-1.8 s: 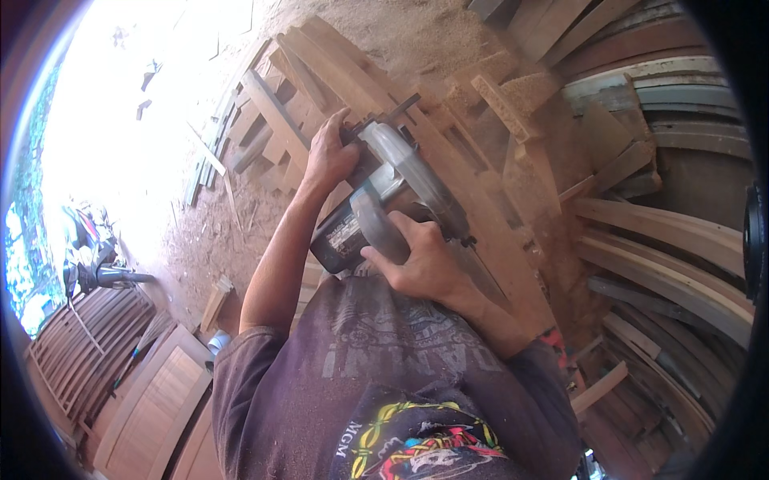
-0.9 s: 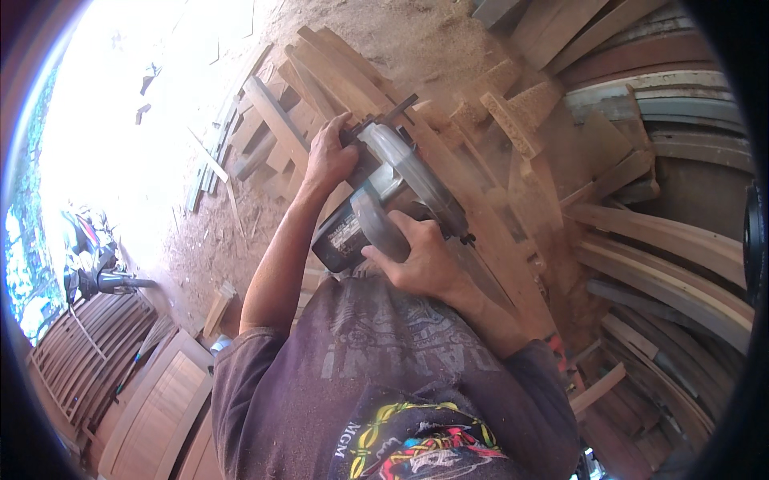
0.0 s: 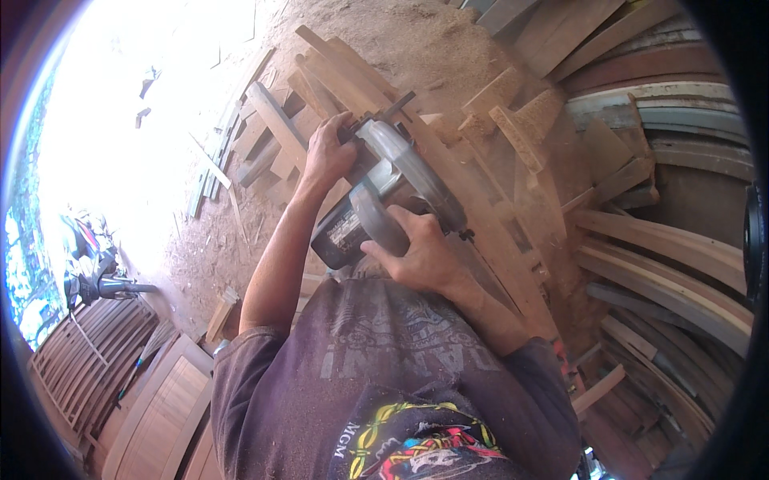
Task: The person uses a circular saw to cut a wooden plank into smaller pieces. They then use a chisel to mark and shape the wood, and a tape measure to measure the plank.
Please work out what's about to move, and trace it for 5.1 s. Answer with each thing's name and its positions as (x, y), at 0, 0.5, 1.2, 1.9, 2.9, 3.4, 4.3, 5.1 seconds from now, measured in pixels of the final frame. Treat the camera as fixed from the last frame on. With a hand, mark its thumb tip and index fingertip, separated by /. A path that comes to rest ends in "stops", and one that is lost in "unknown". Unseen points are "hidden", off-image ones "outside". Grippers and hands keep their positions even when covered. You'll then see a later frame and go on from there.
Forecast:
circular saw with wooden guide fence: (389, 194) (380, 181) (369, 160) (358, 151) (338, 135) (321, 126) (302, 112) (292, 104)
left hand: (356, 141)/(347, 114) (347, 132)/(342, 106) (342, 121)/(346, 102) (328, 110)/(334, 89) (318, 95)/(317, 76) (296, 91)/(304, 70) (280, 83)/(289, 73) (274, 71)/(280, 58)
right hand: (367, 245)/(377, 221) (358, 231)/(367, 206) (353, 208)/(361, 195) (332, 192)/(340, 172) (304, 171)/(315, 148) (284, 164)/(302, 142) (263, 155)/(281, 139) (254, 144)/(269, 128)

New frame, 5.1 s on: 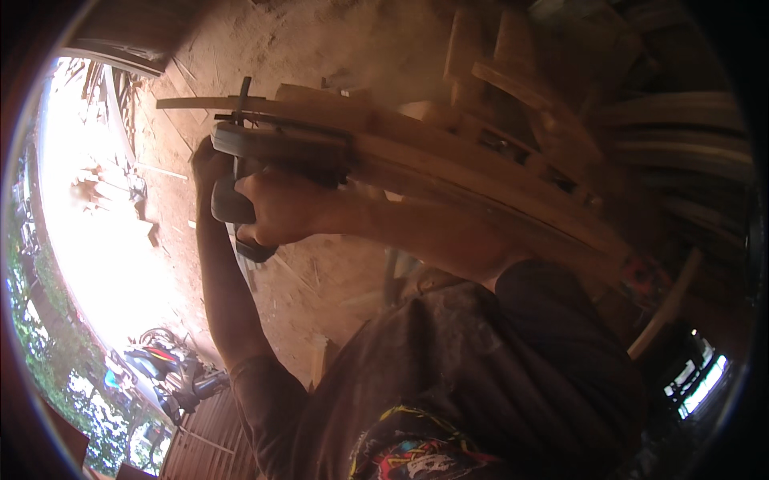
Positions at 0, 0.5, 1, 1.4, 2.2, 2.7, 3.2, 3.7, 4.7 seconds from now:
circular saw with wooden guide fence: (264, 168) (278, 189) (540, 240) (650, 250) (661, 300) (645, 303) (635, 305) (658, 285) (667, 292)
narrow wooden plank: (402, 182) (402, 182) (402, 182) (490, 202) (576, 183) (535, 195) (510, 241) (541, 279) (562, 267)
left hand: (231, 145)/(229, 130) (203, 167)/(170, 127) (298, 142)/(256, 102) (433, 182)/(438, 143) (493, 192)/(472, 141) (481, 272)/(444, 239) (510, 274)/(473, 248) (559, 257)/(540, 240) (579, 263)/(593, 244)
right hand: (248, 235)/(254, 209) (313, 258)/(294, 230) (535, 284)/(538, 242) (646, 271)/(651, 260) (655, 318)/(661, 309) (647, 324)/(654, 313) (643, 317)/(647, 306) (662, 298)/(664, 287) (671, 305)/(673, 294)

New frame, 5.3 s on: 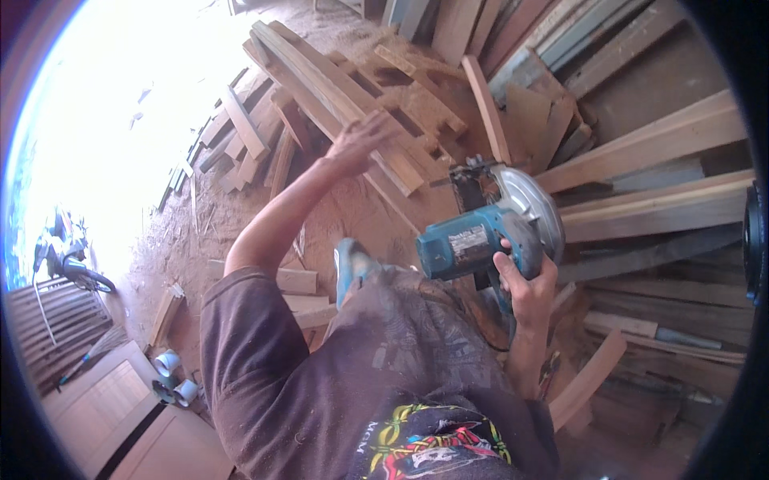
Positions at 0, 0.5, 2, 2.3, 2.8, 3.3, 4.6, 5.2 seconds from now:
circular saw with wooden guide fence: (495, 230) (440, 239) (407, 227) (411, 223) (412, 239) (405, 233) (402, 231) (397, 224)
left hand: (374, 158)/(396, 129) (435, 148)/(443, 105) (476, 232)/(488, 214) (481, 209)/(499, 179) (421, 176)/(381, 154) (415, 167)/(384, 151) (413, 167)/(363, 152) (403, 161)/(358, 146)
right hand: (499, 254)/(505, 245) (431, 268)/(438, 249) (401, 276)/(411, 246) (408, 270)/(417, 244) (400, 276)/(409, 255) (400, 270)/(406, 254) (398, 272)/(405, 255) (393, 262)/(398, 244)

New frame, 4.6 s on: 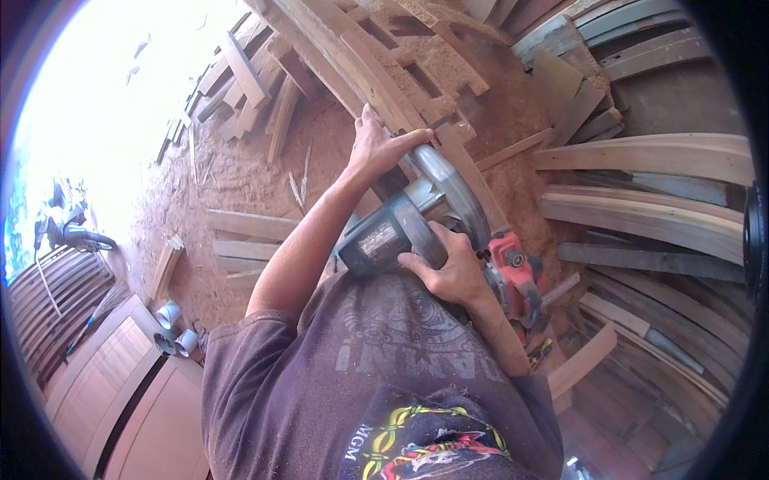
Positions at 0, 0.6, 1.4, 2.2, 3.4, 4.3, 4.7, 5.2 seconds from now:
circular saw with wooden guide fence: (411, 210) (406, 200) (398, 187) (389, 175) (364, 157) (348, 140) (341, 128) (332, 119)
left hand: (430, 136)/(374, 112) (419, 128)/(368, 104) (412, 117)/(354, 99) (401, 103)/(341, 85) (371, 81)/(320, 73) (351, 66)/(313, 63) (343, 61)/(311, 59) (314, 71)/(316, 56)
right hand: (402, 258)/(412, 240) (398, 247)/(405, 226) (387, 233)/(393, 208) (372, 218)/(381, 196) (337, 197)/(354, 170) (318, 174)/(337, 155) (314, 162)/(329, 147) (302, 150)/(324, 133)

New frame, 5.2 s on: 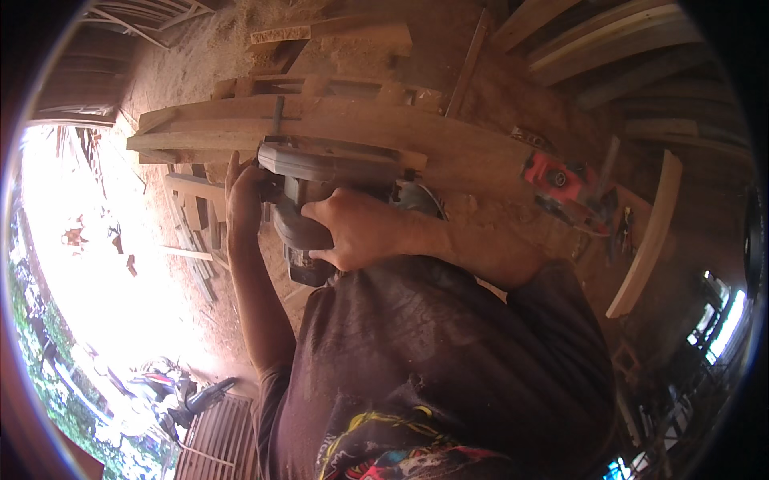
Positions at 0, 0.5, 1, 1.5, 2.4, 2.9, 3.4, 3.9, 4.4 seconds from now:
circular saw with wooden guide fence: (312, 196) (303, 193) (294, 187) (282, 192) (268, 190) (260, 187) (250, 186) (243, 184) (233, 183)
left hand: (259, 169)/(248, 149) (261, 166)/(236, 147) (254, 163)/(229, 144) (242, 169)/(222, 149) (232, 170)/(212, 151) (226, 169)/(204, 151) (222, 169)/(200, 152) (215, 167)/(195, 151) (209, 166)/(191, 151)
right hand: (315, 257)/(317, 225) (301, 248)/(302, 220) (290, 243)/(291, 217) (277, 245)/(280, 221) (256, 244)/(257, 215) (245, 241)/(245, 214) (236, 237)/(237, 212) (225, 233)/(223, 207) (216, 232)/(216, 208)

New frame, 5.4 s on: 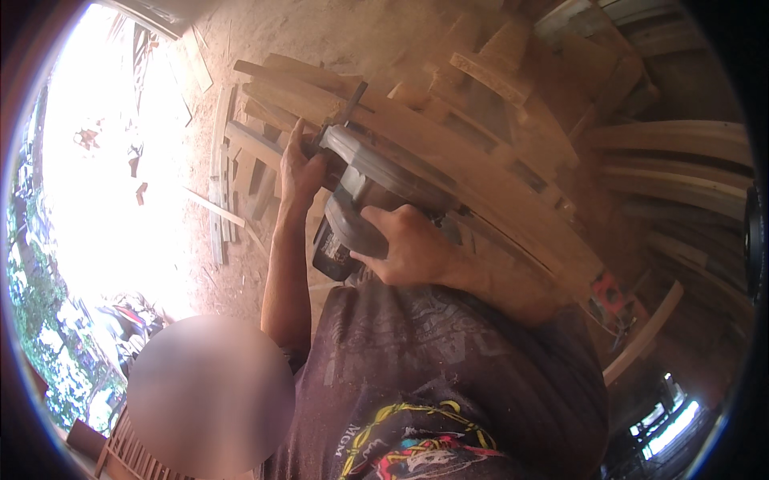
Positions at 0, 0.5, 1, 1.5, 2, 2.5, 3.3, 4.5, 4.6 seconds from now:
circular saw with wooden guide fence: (367, 196) (354, 187) (342, 180) (330, 172) (312, 162) (277, 149) (264, 138) (238, 127) (233, 124)
left hand: (322, 153)/(302, 123) (311, 147)/(292, 117) (305, 143)/(286, 113) (297, 137)/(277, 108) (283, 131)/(265, 103) (255, 118)/(250, 91) (245, 108)/(248, 92) (222, 94)/(224, 86) (220, 92)/(222, 85)
right hand: (357, 252)/(363, 227) (340, 244)/(348, 217) (326, 234)/(332, 205) (312, 226)/(319, 193) (291, 214)/(300, 186) (259, 199)/(269, 177) (240, 187)/(253, 169) (215, 170)/(225, 159) (210, 165)/(220, 154)

